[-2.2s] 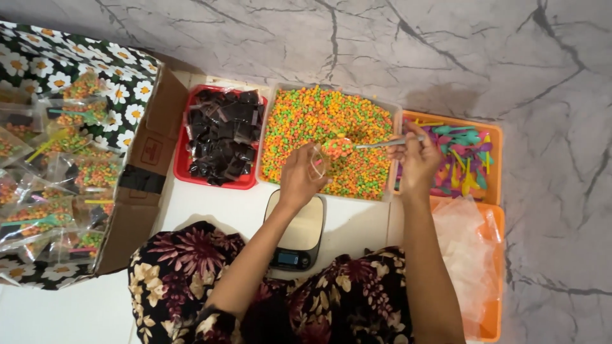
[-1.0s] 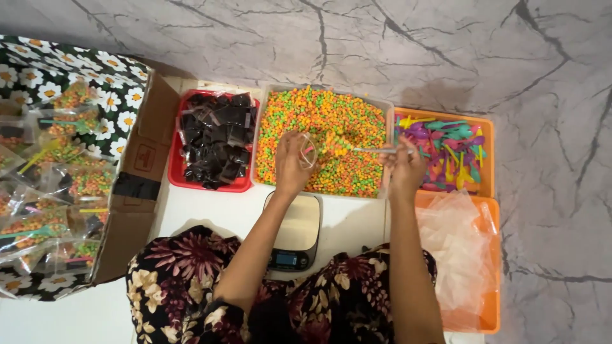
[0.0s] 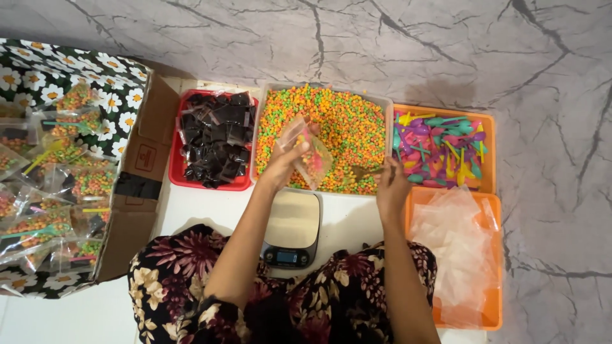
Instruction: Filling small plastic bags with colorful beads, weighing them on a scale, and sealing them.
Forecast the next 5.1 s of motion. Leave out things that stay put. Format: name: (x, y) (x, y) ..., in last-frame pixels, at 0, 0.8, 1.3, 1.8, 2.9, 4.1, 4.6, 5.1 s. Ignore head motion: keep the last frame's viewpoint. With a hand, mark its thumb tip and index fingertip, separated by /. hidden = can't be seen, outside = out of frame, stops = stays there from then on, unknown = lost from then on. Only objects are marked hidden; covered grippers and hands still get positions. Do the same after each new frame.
metal spoon: (371, 171) (350, 153) (368, 148) (358, 178) (365, 165) hidden (360, 178) (360, 178)
clear plastic bag for beads: (306, 153) (312, 153) (329, 151) (297, 150) (314, 144) (332, 162) (315, 211) (295, 224)
left hand: (316, 141)/(307, 116) (331, 165)/(325, 133) (340, 164)/(328, 132) (308, 143)/(303, 120) (330, 155)/(313, 133) (298, 162)/(302, 142) (215, 230)/(215, 214) (226, 247)/(228, 233)
right hand: (385, 168)/(385, 158) (360, 155)/(359, 137) (390, 163)/(392, 147) (371, 173)/(371, 165) (388, 176)/(392, 166) (355, 166)/(355, 161) (337, 213)/(349, 196) (320, 232)/(328, 224)

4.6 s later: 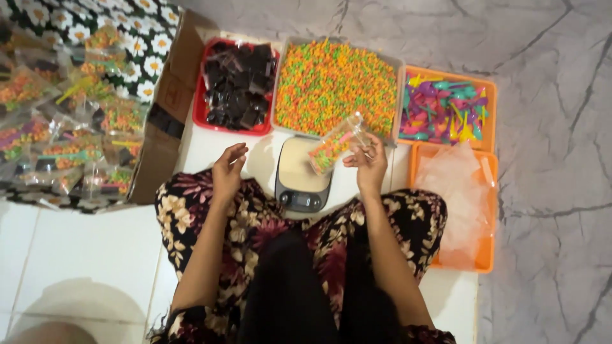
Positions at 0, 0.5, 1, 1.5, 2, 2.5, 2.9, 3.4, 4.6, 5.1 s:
clear plastic bag for beads: (337, 145) (312, 167) (311, 169) (311, 169) (311, 169) (307, 170) (303, 144) (280, 119) (305, 152) (315, 181)
dark brown sachet: hidden hidden hidden hidden hidden hidden hidden (220, 115) (300, 144) (316, 179)
left hand: (244, 157)/(245, 142) (252, 175)/(255, 163) (262, 181)/(259, 182) (264, 181)/(259, 183) (262, 183)/(260, 179) (256, 171)/(256, 162) (226, 134)/(225, 129) (244, 127)/(237, 121) (298, 144)/(298, 138) (313, 176)/(316, 171)
right hand: (357, 147)/(368, 132) (335, 174)/(343, 168) (342, 173)/(353, 164) (348, 171)/(357, 164) (343, 173)/(350, 166) (331, 173)/(332, 170) (322, 149)/(324, 146) (295, 125)/(295, 120) (308, 158)/(314, 154) (320, 186)/(325, 186)

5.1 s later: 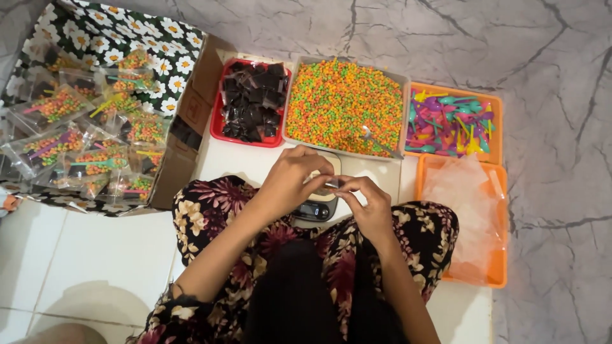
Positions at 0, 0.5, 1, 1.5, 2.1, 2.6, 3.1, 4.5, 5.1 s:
clear plastic bag for beads: (330, 186) (337, 192) (338, 195) (331, 199) (344, 204) (349, 207) (349, 207) (350, 212) (227, 180)
dark brown sachet: (331, 183) hidden hidden hidden (346, 204) (352, 208) hidden (340, 203) (207, 172)
left hand: (329, 180)/(331, 175) (343, 194)/(343, 188) (332, 194)/(332, 179) (335, 205)/(336, 162) (350, 204)/(349, 198) (346, 200)/(362, 188) (361, 212)/(365, 183) (358, 210)/(358, 202) (195, 174)/(195, 173)
right hand: (335, 191)/(340, 190) (347, 195)/(348, 200) (348, 199)/(346, 205) (341, 205)/(340, 210) (360, 201)/(365, 204) (364, 209)/(365, 204) (357, 214)/(345, 205) (364, 205)/(381, 189) (376, 178)/(377, 170)

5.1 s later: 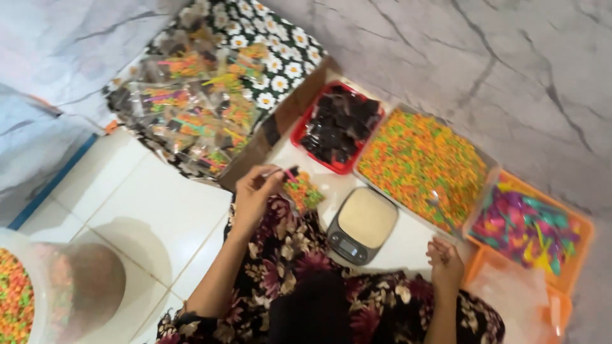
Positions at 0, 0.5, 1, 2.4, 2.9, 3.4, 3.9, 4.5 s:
clear plastic bag for beads: (299, 188) (218, 116) (234, 76) stops
clear plastic bag for beads: hidden hidden hidden hidden (519, 296) (548, 291) (466, 293) (412, 264)
left hand: (281, 174)/(279, 173) (193, 117)/(195, 120) (206, 74)/(188, 65) (325, 218)/(329, 222) (331, 222)/(334, 217) (342, 224)/(346, 219) (461, 295)/(480, 266) (415, 241)/(400, 198)
right hand: (432, 247)/(435, 239) (414, 237)/(415, 239) unknown

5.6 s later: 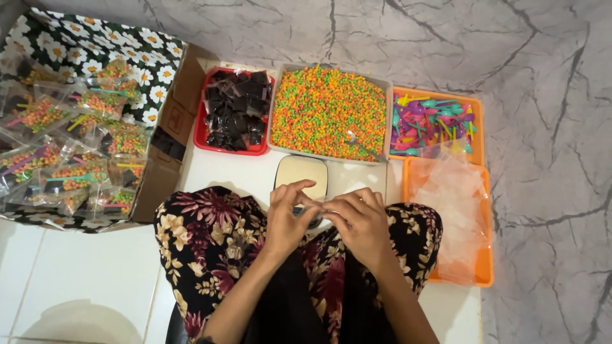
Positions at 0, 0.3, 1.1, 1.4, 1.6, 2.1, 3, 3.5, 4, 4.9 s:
metal spoon: (365, 148) (365, 148) (365, 148) (365, 148) (365, 148) (365, 148) (365, 149) (359, 133) (350, 131) (353, 119)
clear plastic bag for beads: (318, 209) (328, 201) (333, 176) (355, 165) (377, 160) (364, 154) (309, 168) (294, 174) (281, 172) (327, 129)
pink plastic spoon: hidden hidden hidden (408, 140) (403, 144) (413, 128) (312, 167) (297, 174) (284, 171) (286, 157)
left hand: (321, 208)/(316, 184) (306, 225)/(319, 194) (347, 197)/(344, 166) (368, 184)/(359, 154) (386, 177)/(379, 148) (376, 170)/(372, 145) (324, 177)/(314, 156) (308, 181)/(295, 159) (297, 178)/(282, 156) (332, 142)/(318, 112)
right hand: (324, 211)/(323, 208) (340, 196)/(349, 198) (369, 172)/(371, 166) (395, 152)/(395, 140) (390, 155)/(386, 146) (421, 127)/(428, 123) (381, 156)/(383, 152) (373, 136)/(372, 130) (368, 130)/(369, 125) (381, 111)/(380, 100)

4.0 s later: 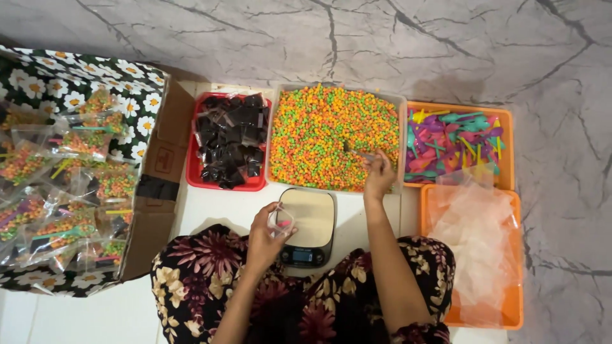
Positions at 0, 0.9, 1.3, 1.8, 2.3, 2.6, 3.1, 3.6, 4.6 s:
metal spoon: (359, 153) (361, 156) (375, 149) (367, 152) (364, 151) (388, 156) (354, 167) (363, 149) (364, 158)
clear plastic bag for beads: (280, 223) (331, 166) (285, 202) (313, 177) (338, 156) (314, 160) (302, 176) (342, 152) (312, 154)
pink plastic spoon: (283, 224) (285, 208) (286, 201) (314, 178) (312, 171) (311, 166) (305, 180) (308, 172) (315, 158)
left hand: (298, 230)/(280, 204) (337, 181)/(320, 147) (304, 205)/(281, 181) (325, 189)/(307, 156) (344, 171)/(326, 136) (328, 169)/(312, 142) (322, 190)/(301, 158) (350, 169)/(336, 133) (330, 170)/(310, 133)
right hand: (379, 157)/(380, 150) (394, 156)/(393, 143) (391, 155)/(391, 147) (394, 153)/(395, 146) (396, 149)/(398, 133) (415, 163)/(418, 151) (381, 165)/(382, 158) (389, 145)/(390, 127) (393, 153)/(394, 147)

